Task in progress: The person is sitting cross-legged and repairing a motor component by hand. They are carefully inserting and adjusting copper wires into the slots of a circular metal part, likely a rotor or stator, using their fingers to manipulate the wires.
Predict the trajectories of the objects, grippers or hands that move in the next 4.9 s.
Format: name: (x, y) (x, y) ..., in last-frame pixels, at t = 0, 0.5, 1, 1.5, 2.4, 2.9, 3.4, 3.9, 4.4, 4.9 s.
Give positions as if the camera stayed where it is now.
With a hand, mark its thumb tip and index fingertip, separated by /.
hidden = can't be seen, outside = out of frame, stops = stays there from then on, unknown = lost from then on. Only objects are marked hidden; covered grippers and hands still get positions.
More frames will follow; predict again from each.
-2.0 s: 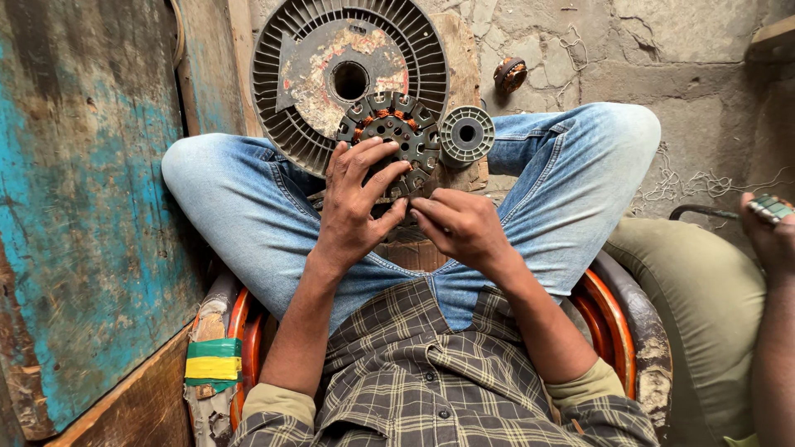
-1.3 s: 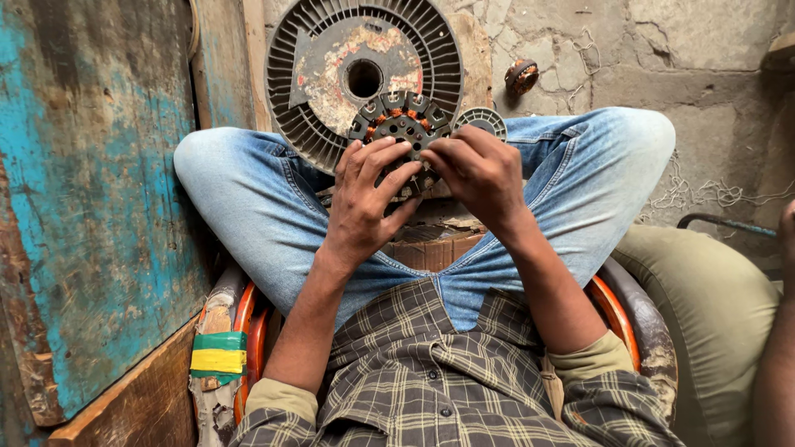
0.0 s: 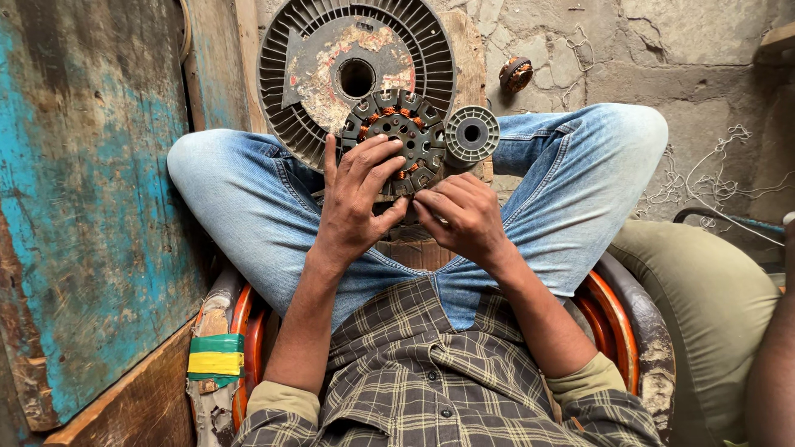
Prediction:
left hand: (405, 201)/(402, 162) (413, 199)/(402, 162) (414, 191)/(401, 159) (414, 166)/(405, 161) (422, 169)/(415, 166) (420, 165)/(413, 163) (422, 169)/(415, 166) (418, 168)/(411, 165) (417, 172)/(411, 169) (421, 175)/(416, 170)
right hand: (418, 205)/(421, 197) (415, 195)/(420, 187) (409, 180)/(416, 172) (427, 168)/(423, 142) (452, 146)/(447, 132) (498, 143)/(496, 139) (460, 117)/(472, 96) (456, 68)/(451, 63) (531, 199)/(522, 197) (458, 92)/(473, 77)

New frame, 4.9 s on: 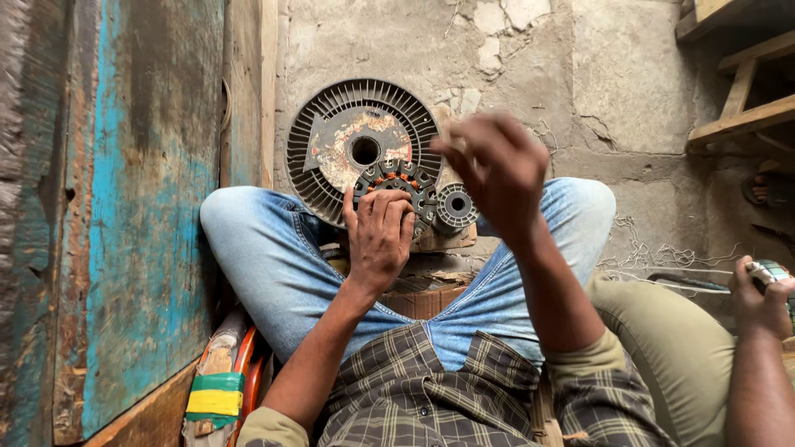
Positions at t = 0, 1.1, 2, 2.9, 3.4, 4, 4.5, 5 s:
left hand: (414, 215)/(409, 211) (410, 213)/(406, 210) (408, 208)/(403, 205) (416, 208)/(409, 206) (417, 208)/(410, 205) (386, 201)/(385, 194) (400, 210)/(398, 200) (392, 207)/(387, 197)
right hand: (441, 145)/(453, 134) (486, 134)/(464, 143) (506, 147)/(506, 141) (520, 250)/(530, 177) (421, 219)/(425, 205) (419, 242)/(424, 240) (415, 249)/(416, 241) (411, 201)/(418, 195)

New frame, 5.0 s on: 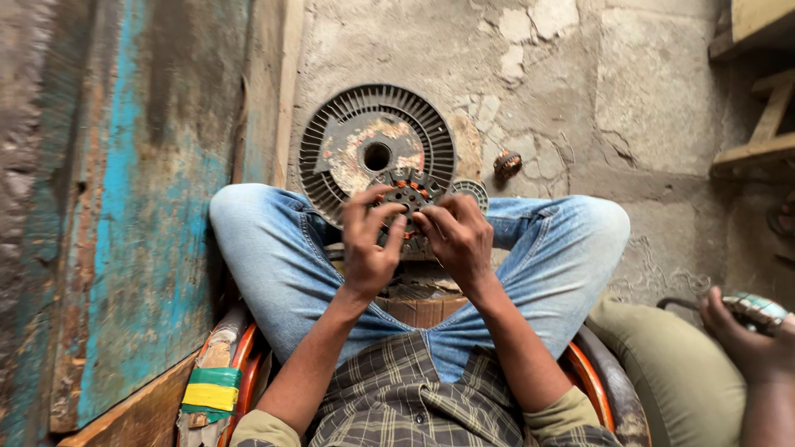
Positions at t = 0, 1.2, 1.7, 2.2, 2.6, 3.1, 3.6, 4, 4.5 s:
round motor stator with copper windings: (407, 209) (411, 276) (414, 274) (416, 267) (417, 254) (423, 257) (432, 261) stops
large gray ribbed plastic reel: (376, 156) (390, 220) (395, 223) (400, 212) stops
left hand: (399, 219)/(395, 209) (359, 287)/(359, 263) (356, 278)/(308, 246) (446, 320)/(397, 246) (440, 309)/(433, 261) (451, 299)/(456, 284) (450, 304)/(451, 290) (455, 301)/(453, 283) (454, 305)/(454, 281)
right hand: (418, 215)/(425, 209) (428, 279)/(436, 270) (434, 270)/(439, 262) (432, 253)/(441, 251) (446, 249)/(453, 247) (475, 275)/(478, 271) (475, 278)/(483, 275) (474, 271)/(483, 273) (465, 298)/(470, 291)

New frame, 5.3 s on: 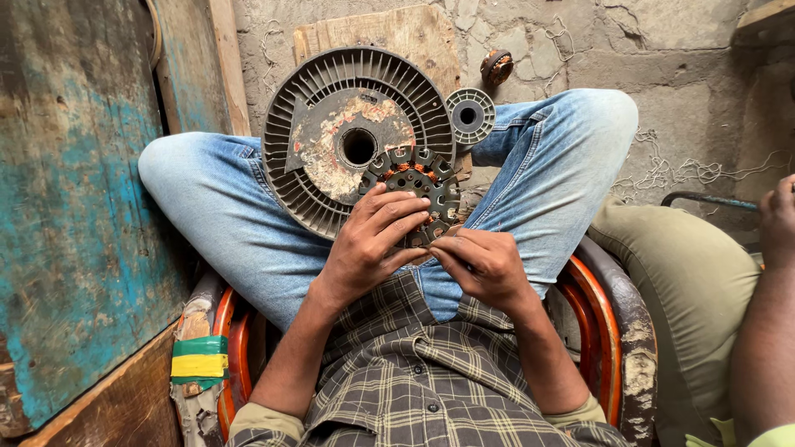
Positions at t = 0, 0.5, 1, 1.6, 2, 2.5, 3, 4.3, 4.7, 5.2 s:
round motor stator with copper windings: (409, 196) (409, 195) (405, 193) (407, 194) (408, 193) (408, 195) (400, 186) (401, 181) stops
left hand: (426, 257)/(428, 213) (430, 249)/(429, 218) (431, 242)/(430, 212) (426, 255)/(421, 212) (430, 252)/(423, 215) (429, 246)/(426, 214) (419, 237)/(416, 206) (413, 244)/(414, 214) (414, 218)/(412, 208) (411, 203)/(406, 197)
right hand: (433, 251)/(433, 242) (436, 197)/(446, 190) (452, 227)/(456, 220) (432, 253)/(439, 250) (430, 221)/(432, 210) (444, 208)/(448, 201) (441, 225)/(446, 219) (426, 251)/(415, 245) (427, 226)/(419, 208) (460, 196)/(461, 189)

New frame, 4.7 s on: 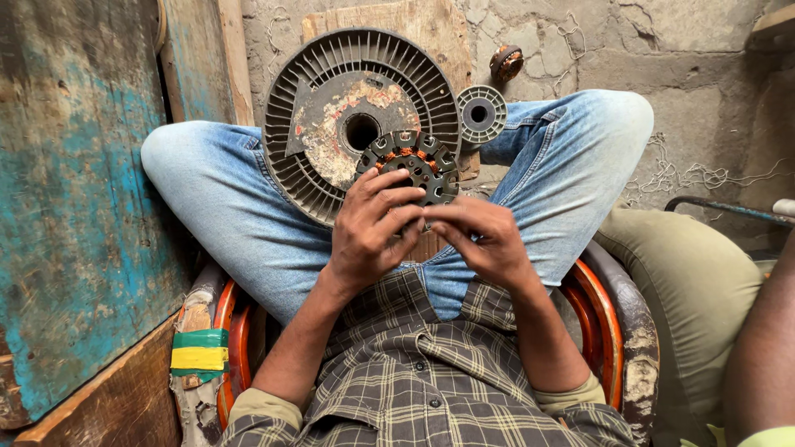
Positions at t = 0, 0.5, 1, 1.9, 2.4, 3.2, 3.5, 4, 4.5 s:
left hand: (421, 219)/(419, 209) (418, 203)/(414, 198) (439, 245)/(432, 208) (420, 235)/(423, 207) (411, 231)/(424, 207) (428, 238)/(420, 191) (425, 228)/(418, 186) stops
right hand: (433, 227)/(426, 209) (468, 198)/(469, 191) (464, 209)/(466, 205) (417, 244)/(422, 241) (428, 236)/(434, 230) (498, 121)/(503, 81) (459, 152)/(454, 104) (452, 83)/(456, 80) (493, 108)/(497, 93)

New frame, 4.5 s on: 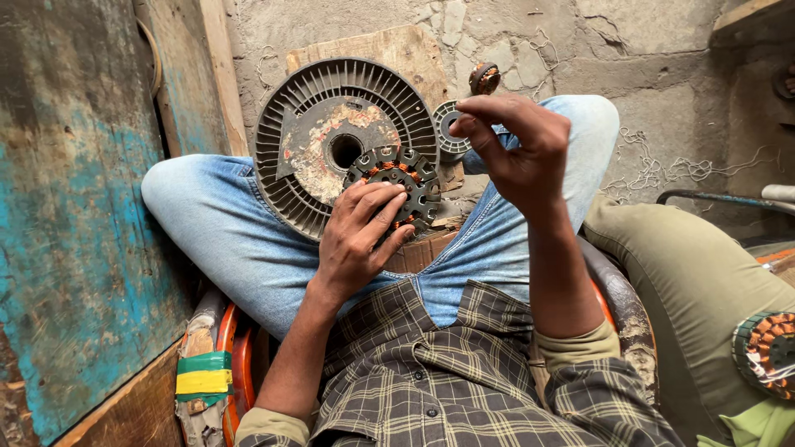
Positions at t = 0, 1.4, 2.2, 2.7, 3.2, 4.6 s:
round motor stator with copper windings: (391, 192) (376, 204) (386, 197) stops
left hand: (412, 231)/(403, 196) (396, 233)/(402, 211) (409, 222)/(399, 196) (406, 210)/(399, 190) (405, 209)/(397, 191) (418, 236)/(411, 214)
right hand: (462, 116)/(463, 103) (404, 215)/(403, 196) (428, 238)/(432, 228) (411, 244)/(413, 243) (407, 257)/(404, 245) (425, 231)/(432, 230)

